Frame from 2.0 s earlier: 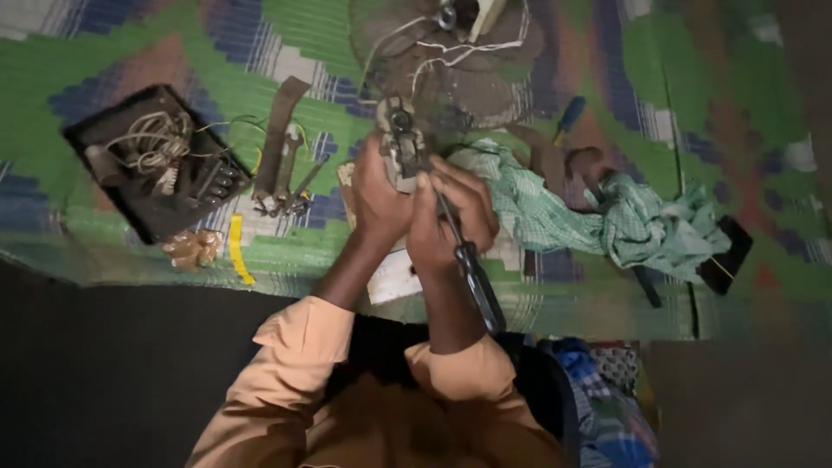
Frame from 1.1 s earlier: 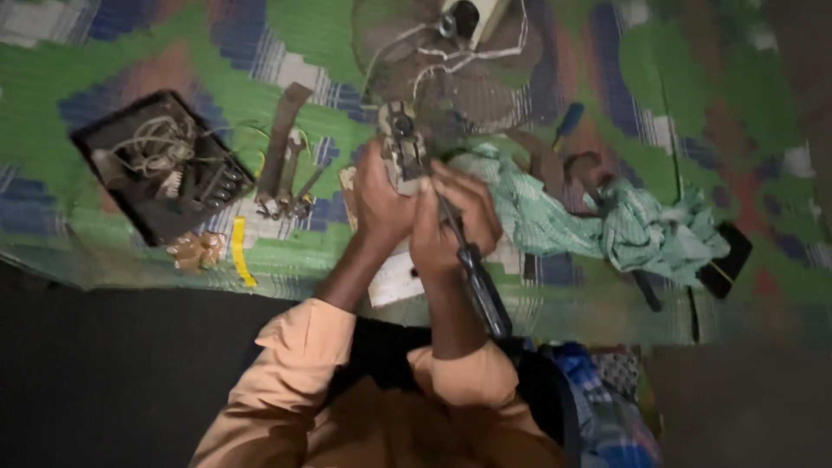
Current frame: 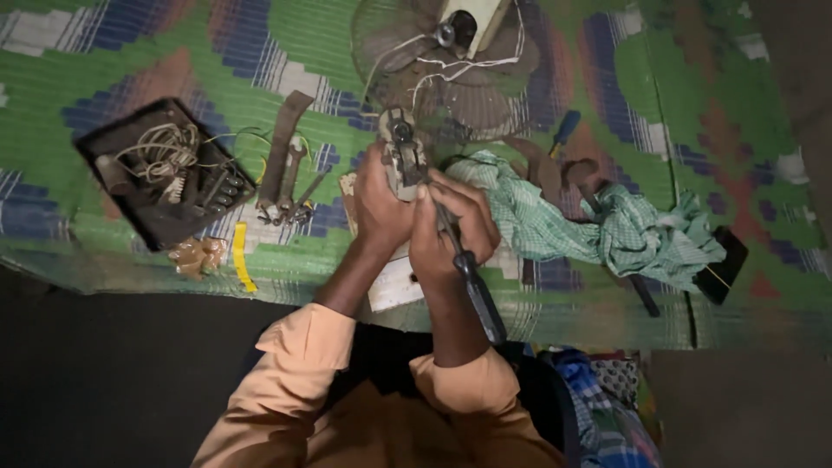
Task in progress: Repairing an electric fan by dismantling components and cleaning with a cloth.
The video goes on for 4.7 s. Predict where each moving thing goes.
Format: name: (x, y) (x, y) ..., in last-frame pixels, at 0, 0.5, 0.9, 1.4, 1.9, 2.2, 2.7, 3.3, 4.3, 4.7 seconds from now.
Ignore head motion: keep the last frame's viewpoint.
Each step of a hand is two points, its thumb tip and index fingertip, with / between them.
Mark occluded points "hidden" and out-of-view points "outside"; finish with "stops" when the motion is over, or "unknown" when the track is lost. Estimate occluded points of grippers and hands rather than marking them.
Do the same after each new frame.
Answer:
black-handled screwdriver: (465, 264) (463, 257) (474, 269) (468, 266) (454, 273) (457, 273) (455, 271) (445, 274) (435, 277) (438, 275)
right hand: (423, 189)/(434, 187) (422, 183)/(433, 186) (436, 203)/(443, 205) (431, 194)/(440, 198) (421, 204)/(434, 210) (423, 202)/(433, 205) (419, 198)/(430, 203) (416, 197)/(423, 202) (412, 200)/(419, 208) (418, 195)/(425, 203)

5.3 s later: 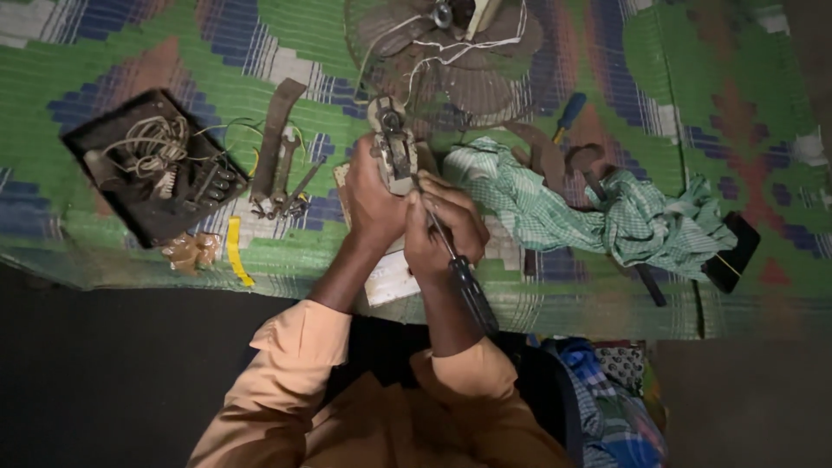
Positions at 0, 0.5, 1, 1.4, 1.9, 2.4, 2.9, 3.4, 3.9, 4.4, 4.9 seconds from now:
black-handled screwdriver: (459, 265) (454, 270) (460, 264) (461, 265) (461, 261) (457, 265) (459, 262) (458, 264) (469, 248) (470, 245) (471, 242)
right hand: (416, 191)/(427, 196) (417, 198)/(429, 205) (416, 189)/(430, 196) (419, 194)/(429, 202) (417, 188)/(429, 195) (416, 193)/(425, 199) (418, 184)/(430, 189) (416, 188)/(426, 193) (414, 170)/(426, 170) stops

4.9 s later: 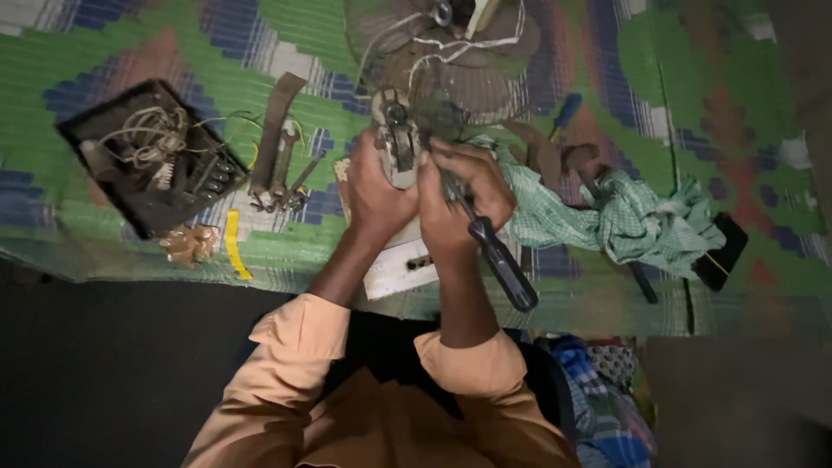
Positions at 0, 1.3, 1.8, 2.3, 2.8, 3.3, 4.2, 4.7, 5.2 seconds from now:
black-handled screwdriver: (481, 230) (487, 192) (508, 205) (488, 219) (479, 220) (503, 213) (474, 251) (468, 258) (473, 253)
left hand: (426, 155)/(397, 133) (427, 159)/(395, 130) (433, 162)/(391, 126) (428, 162)/(393, 131) (425, 158)/(396, 135) (431, 166)/(391, 129) (427, 177)/(392, 135) (421, 166)/(393, 131) (424, 178)/(388, 131)
right hand: (428, 155)/(438, 155) (428, 135)/(435, 132) (441, 153)/(447, 151) (426, 156)/(434, 152) (424, 151)/(432, 143) (427, 171)/(434, 165) (427, 185)/(436, 181) (419, 191)/(427, 190) (423, 187)/(432, 182)

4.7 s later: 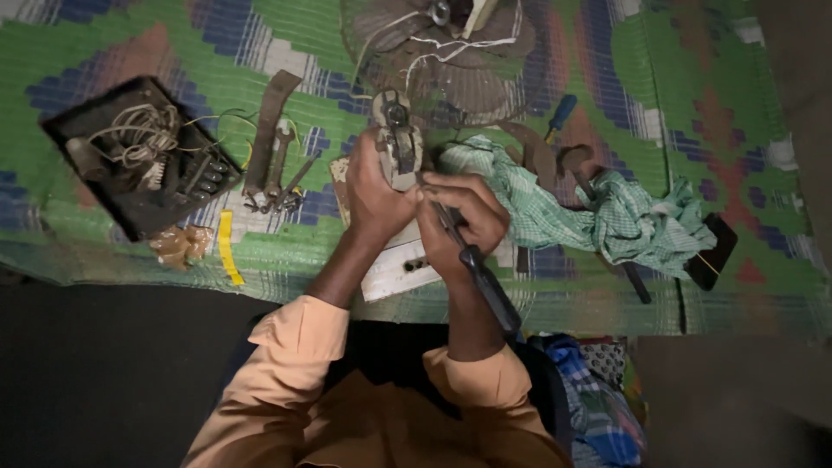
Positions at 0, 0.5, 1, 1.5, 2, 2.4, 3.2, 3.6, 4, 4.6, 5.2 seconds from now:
black-handled screwdriver: (471, 257) (476, 252) (474, 259) (499, 254) (472, 232) (473, 248) (470, 276) (462, 297) (480, 311) (485, 306) (518, 278)
cream fan stand with push-button base: (399, 190) (402, 192) (402, 193) (403, 193) (396, 194) (396, 194) (396, 194) (396, 194) (404, 191) (413, 169) (410, 181)
left hand: (421, 165)/(393, 129) (424, 177)/(388, 129) (421, 172)/(392, 131) (428, 168)/(390, 129) (404, 223)/(379, 189) (406, 232)/(404, 225) (379, 242)/(373, 224) (394, 242)/(400, 242) (427, 187)/(388, 114) (443, 121)/(413, 92) (449, 160)/(413, 120)
right hand: (422, 190)/(430, 189) (426, 186)/(435, 181) (426, 190)/(434, 184) (446, 203)/(453, 202) (444, 217)/(444, 211) (428, 233)/(430, 228) (405, 249)/(411, 244) (418, 260)/(417, 254) (462, 262)/(471, 254) (467, 262)/(482, 246) (488, 234)/(490, 221)

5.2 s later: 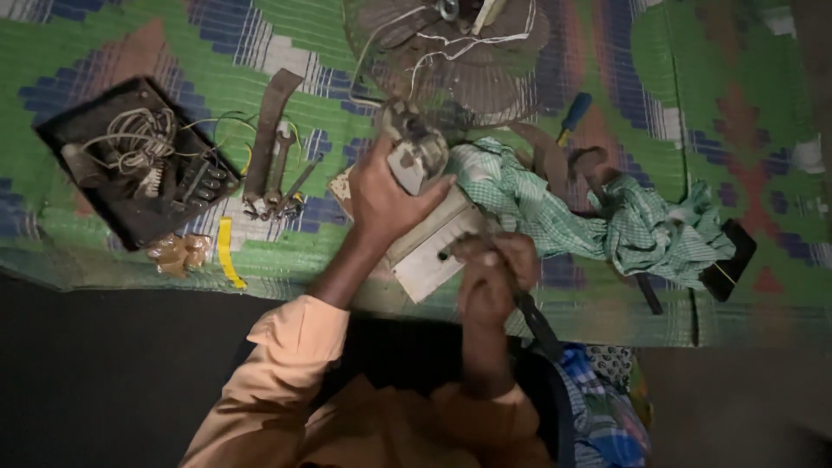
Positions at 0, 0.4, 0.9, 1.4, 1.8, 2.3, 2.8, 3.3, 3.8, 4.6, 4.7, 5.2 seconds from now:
black-handled screwdriver: (523, 299) (495, 266) (479, 255) (485, 256) (487, 248) (494, 252) (496, 247) (489, 259) (490, 253) (495, 247) (492, 240) (488, 246)
left hand: (451, 174)/(412, 132) (447, 169)/(407, 136) (432, 167)/(406, 139) (433, 170)/(406, 140) (432, 171)/(405, 140) (437, 173)/(402, 138) (435, 177)/(401, 135) (435, 176)/(401, 134) (437, 175)/(401, 133) (435, 170)/(406, 134) stops
right hand: (492, 252)/(493, 238) (457, 207)/(462, 198) (435, 197)/(445, 189) (438, 197)/(447, 193) (437, 190)/(446, 186) (439, 190)/(451, 182) (439, 187)/(449, 175) (435, 199)/(446, 187) (436, 190)/(446, 178) (434, 189)/(444, 178) (435, 181)/(442, 168) (433, 189)/(440, 176)

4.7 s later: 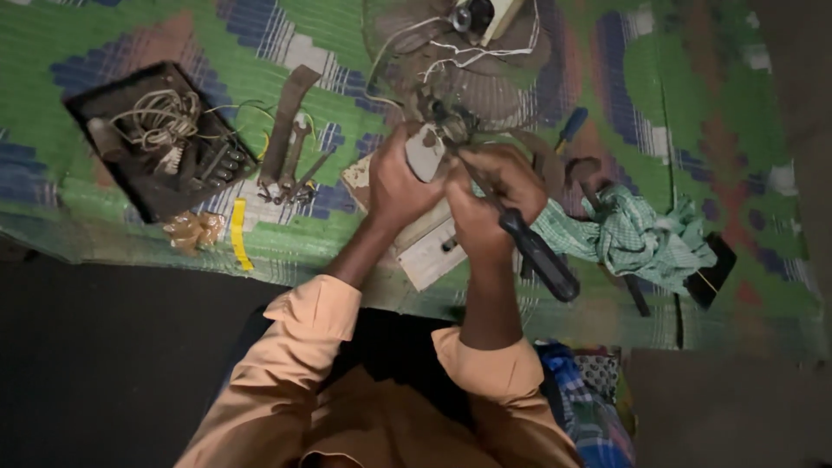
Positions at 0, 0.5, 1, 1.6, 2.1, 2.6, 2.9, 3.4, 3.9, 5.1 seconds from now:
black-handled screwdriver: (510, 222) (507, 226) (509, 209) (504, 188) (519, 194) (507, 192) (509, 199) (492, 214) (494, 226) (544, 315)
cream fan stand with push-button base: (421, 185) (425, 185) (422, 185) (425, 183) (428, 184) (427, 182) (429, 183) (428, 185) (429, 185) (420, 208)
left hand: (453, 161)/(428, 129) (452, 160)/(424, 125) (456, 161)/(427, 128) (460, 164)/(430, 133) (466, 163)/(431, 132) (462, 164)/(430, 129) (462, 162)/(431, 128) (460, 163)/(431, 128) (457, 161)/(431, 129) (475, 205)/(441, 163)
right hand: (459, 166)/(467, 153) (458, 171)/(466, 158) (455, 155)/(463, 148) (455, 149)/(457, 145) (465, 163)/(471, 155) (461, 161)/(465, 150) (462, 164)/(466, 148) (448, 165)/(460, 149) (440, 181)/(459, 159) (478, 254)/(480, 242)

